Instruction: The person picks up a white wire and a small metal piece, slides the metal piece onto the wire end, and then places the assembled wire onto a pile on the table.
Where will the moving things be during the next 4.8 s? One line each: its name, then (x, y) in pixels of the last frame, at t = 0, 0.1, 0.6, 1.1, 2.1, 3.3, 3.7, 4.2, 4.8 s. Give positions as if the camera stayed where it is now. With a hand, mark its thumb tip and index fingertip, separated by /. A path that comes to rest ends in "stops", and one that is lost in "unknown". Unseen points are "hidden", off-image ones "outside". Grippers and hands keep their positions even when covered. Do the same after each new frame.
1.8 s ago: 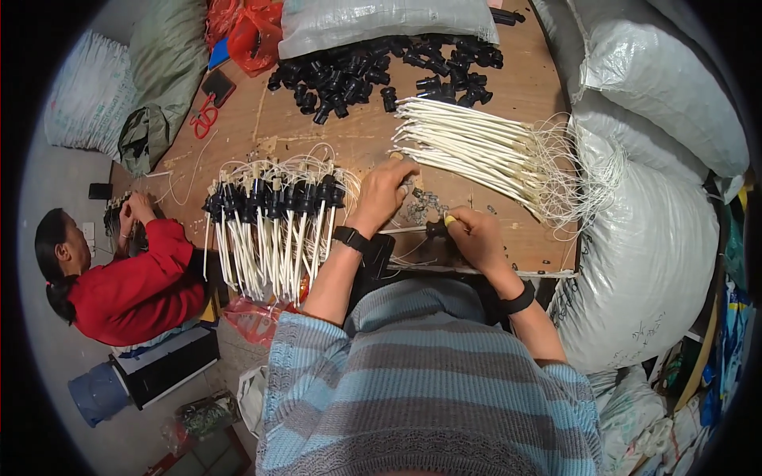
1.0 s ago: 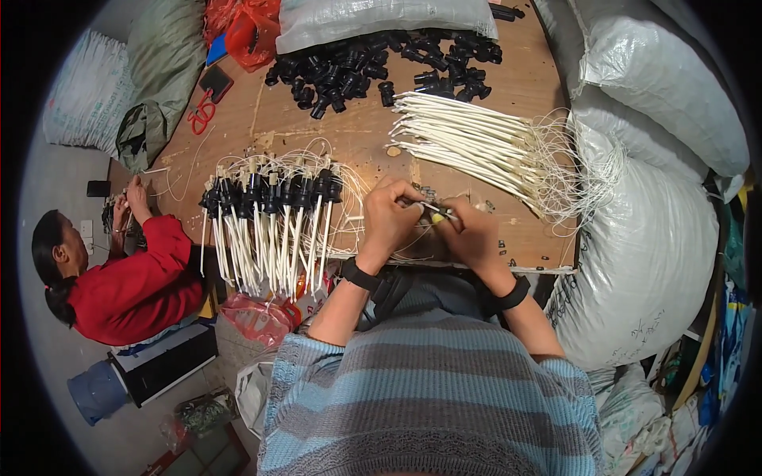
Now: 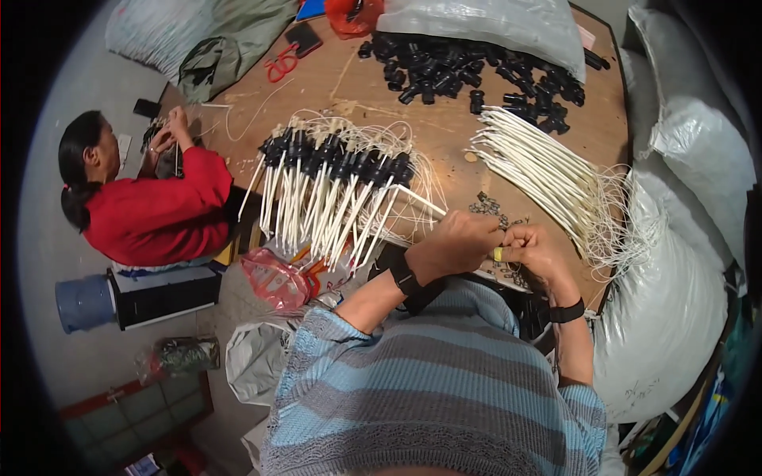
white sleeved wire with black socket: (438, 211) (429, 210) (343, 168) hidden hidden hidden hidden hidden hidden
white sleeved wire: hidden hidden hidden hidden (503, 189) (452, 182) (471, 203) (468, 219) (464, 210)
black plastic socket: hidden hidden hidden hidden (451, 178) (446, 184) (467, 204) (477, 219) (470, 210)
left hand: (484, 241)/(491, 237) (480, 237)/(487, 232) (370, 160)/(358, 130) (437, 129)/(450, 114) (450, 184)/(460, 166) (456, 196)/(456, 187) (456, 215)/(469, 196) (460, 220)/(482, 207) (455, 215)/(475, 199)
right hand: (493, 253)/(500, 251) (485, 253)/(492, 250) (475, 236)/(477, 219) (530, 222)/(536, 212) (545, 214)/(549, 210) (552, 246)/(545, 231) (493, 230)/(493, 222) (494, 231)/(493, 228) (502, 231)/(499, 218)

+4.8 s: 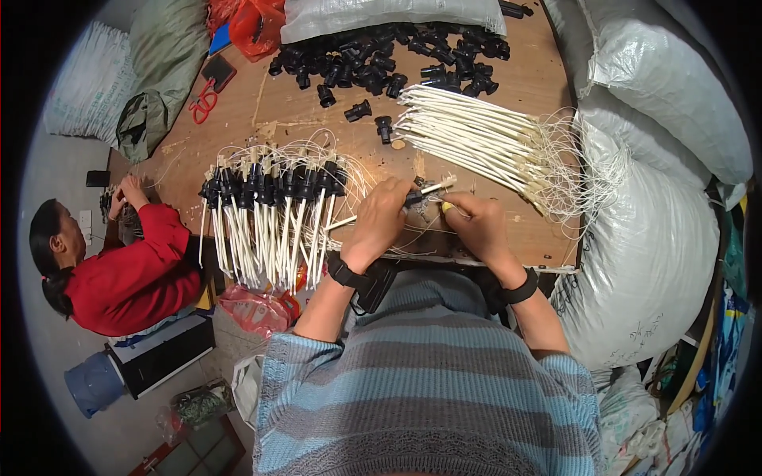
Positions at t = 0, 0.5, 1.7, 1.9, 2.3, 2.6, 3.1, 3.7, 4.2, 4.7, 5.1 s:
white sleeved wire: (405, 200) (405, 212) (408, 229) (410, 228) (412, 226) (416, 223) (400, 215) (411, 210) (392, 213) (396, 217) (393, 195)
black plastic socket: (412, 198) (423, 210) (434, 221) (433, 221) (432, 222) (433, 221) (426, 206) (427, 199) (418, 200) (424, 208) (391, 197)
left hand: (398, 207)/(414, 185) (409, 213)/(425, 196) (408, 205)/(414, 198) (425, 201)/(428, 187) (421, 206)/(428, 193) (409, 199)/(415, 193) (420, 218)/(433, 196) (428, 213)/(432, 197) (405, 209)/(416, 189) (409, 210)/(420, 196) (395, 209)/(395, 191)
right hand: (450, 210)/(443, 198) (442, 219)/(434, 204) (445, 210)/(444, 207) (436, 210)/(433, 209) (437, 211)/(434, 205) (435, 215)/(437, 208) (463, 208)/(454, 196) (447, 208)/(441, 203) (454, 214)/(449, 202) (454, 213)/(449, 204) (459, 215)/(457, 208)

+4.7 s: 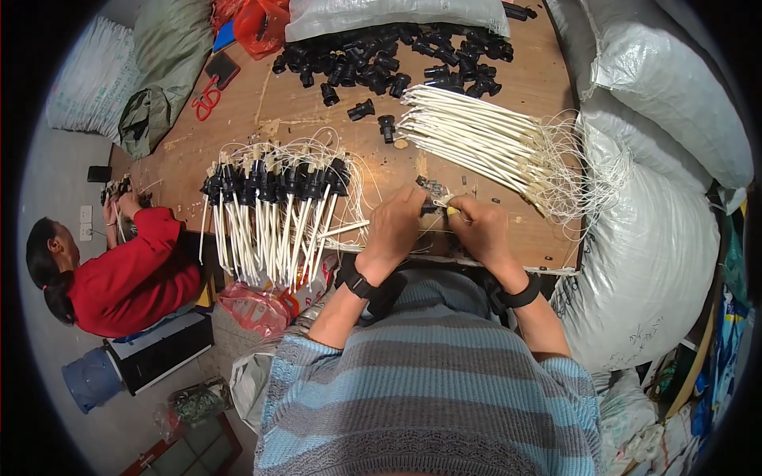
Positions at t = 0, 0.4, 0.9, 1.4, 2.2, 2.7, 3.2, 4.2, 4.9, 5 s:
white sleeved wire: (399, 215) (396, 193) (411, 201) (408, 216) (414, 230) (413, 224) (415, 219) (414, 218) (410, 219) (409, 226)
black plastic socket: (426, 207) (394, 196) (415, 201) (428, 213) (431, 223) (440, 220) hidden hidden hidden hidden
left hand: (411, 210)/(423, 195) (397, 208)/(398, 190) (406, 211)/(416, 192) (411, 210)/(421, 201) (416, 191)/(424, 183) (404, 182)/(416, 165) (438, 205)/(448, 200) (432, 208)/(437, 198) (425, 208)/(433, 198) (425, 207)/(431, 198)
right hand: (456, 213)/(451, 204) (462, 215)/(460, 208) (450, 219)/(446, 213) (447, 218)/(440, 210) (443, 222)/(439, 216) (455, 211)/(452, 207) (451, 203)/(451, 198) (454, 206)/(452, 201) (442, 214)/(439, 206) (443, 218)/(440, 209)

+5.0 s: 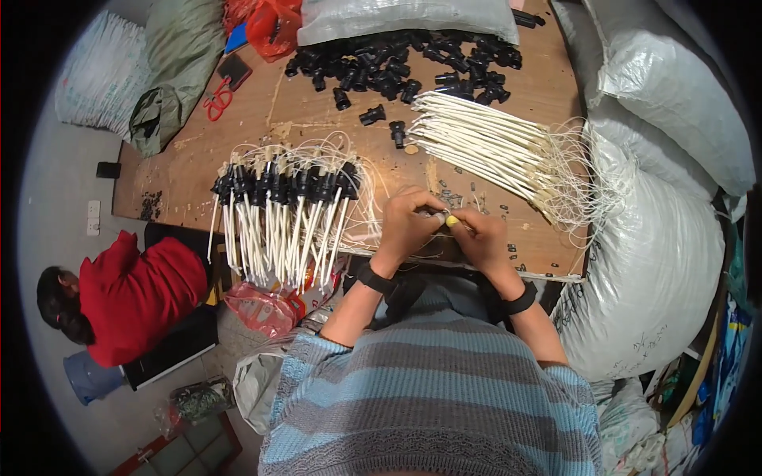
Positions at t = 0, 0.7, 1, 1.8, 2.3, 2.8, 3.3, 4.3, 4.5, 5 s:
white sleeved wire: (419, 231) (421, 226) (415, 223) (294, 207) hidden hidden hidden hidden hidden hidden
black plastic socket: hidden (451, 228) (439, 216) (303, 180) hidden hidden hidden hidden hidden hidden
black plastic socket: (398, 133) (398, 133) (398, 133) (398, 133) (396, 138) (410, 167) (405, 181) (419, 199) (426, 202) (435, 220)
white sleeved wire: hidden hidden hidden hidden (460, 177) (465, 177) (460, 204) (425, 193) (422, 203) (416, 223)
left hand: (436, 213)/(441, 204) (439, 228)/(460, 209) (436, 227)/(449, 204) (311, 189)/(297, 171) (390, 142)/(406, 128) (407, 173)/(412, 152) (398, 188)/(409, 170) (431, 210)/(430, 201) (416, 213)/(429, 195) (424, 224)/(444, 205)
right hand: (452, 223)/(450, 214) (469, 223)/(460, 207) (473, 232)/(459, 215) (460, 201)/(459, 179) (511, 201)/(516, 197) (511, 192)/(514, 186) (503, 229)/(497, 218) (446, 231)/(448, 219) (454, 220)/(454, 215) (453, 224)/(447, 211)

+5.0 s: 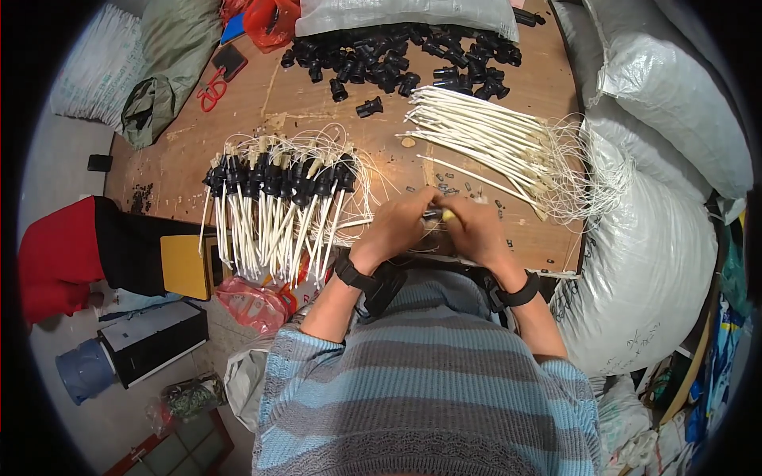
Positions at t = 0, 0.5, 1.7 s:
left hand: (419, 218)/(439, 199) (417, 215)/(428, 208) (430, 206)/(434, 197)

